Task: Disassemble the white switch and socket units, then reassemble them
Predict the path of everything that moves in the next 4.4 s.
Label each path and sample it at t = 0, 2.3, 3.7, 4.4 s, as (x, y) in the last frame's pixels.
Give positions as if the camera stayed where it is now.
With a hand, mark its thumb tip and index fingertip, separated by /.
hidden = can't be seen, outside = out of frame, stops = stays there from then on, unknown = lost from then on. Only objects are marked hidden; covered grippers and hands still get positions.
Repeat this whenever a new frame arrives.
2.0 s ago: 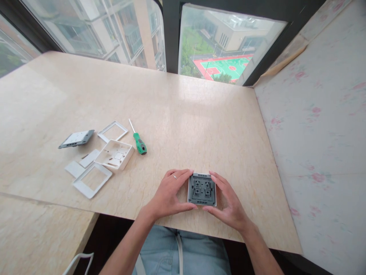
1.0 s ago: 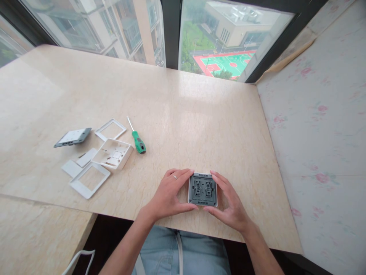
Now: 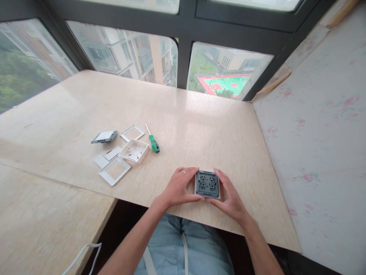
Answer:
left hand: (205, 201)/(202, 168) (108, 155)/(106, 149) (198, 180)/(201, 183) (199, 179)/(203, 183)
right hand: (208, 197)/(216, 171) (226, 183)/(224, 173) (209, 198)/(218, 172) (210, 197)/(218, 172)

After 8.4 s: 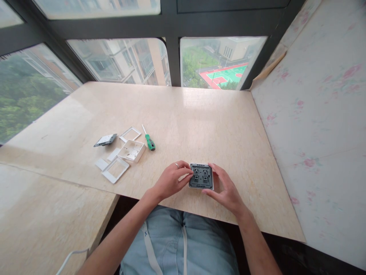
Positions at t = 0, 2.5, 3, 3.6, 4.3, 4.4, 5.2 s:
small metal screw: hidden (117, 157) (116, 155) (115, 155) (113, 155) (114, 155) (110, 150)

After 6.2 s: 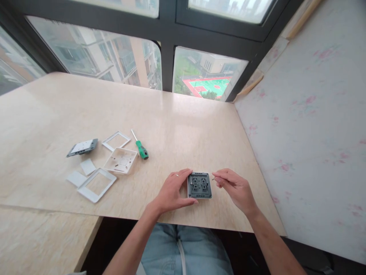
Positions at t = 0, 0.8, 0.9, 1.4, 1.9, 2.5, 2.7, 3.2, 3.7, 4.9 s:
small metal screw: (213, 179) (208, 183) stops
left hand: (197, 203)/(194, 171) (199, 199)/(195, 171) (199, 200)/(195, 171) (200, 200)/(196, 171) (201, 200)/(197, 170) (201, 201)/(197, 170) (201, 200)/(197, 170) (201, 201)/(196, 171) (202, 203)/(198, 171) (201, 202)/(195, 185)
right hand: (217, 179)/(211, 176) (214, 184)/(208, 181) (214, 184)/(207, 182) (211, 184)/(206, 183) (212, 185)/(207, 183) (213, 188)/(207, 184) (213, 188)/(207, 185) (217, 188)/(211, 183) (204, 171)/(197, 171) (142, 144)/(143, 144)

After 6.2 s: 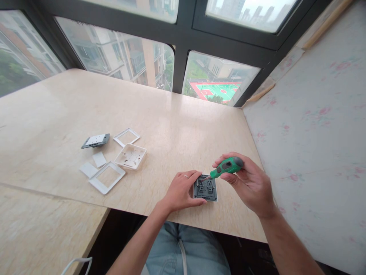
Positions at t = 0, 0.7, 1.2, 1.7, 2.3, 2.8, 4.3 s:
green-handled screwdriver: (223, 168) (219, 168) (216, 172) (219, 173) (219, 175) stops
right hand: (223, 173)/(224, 158) (216, 173)/(218, 160) (212, 179)/(213, 158) (218, 175)/(215, 163) (216, 179)/(217, 172) (222, 174)/(222, 168) (224, 177)/(217, 163)

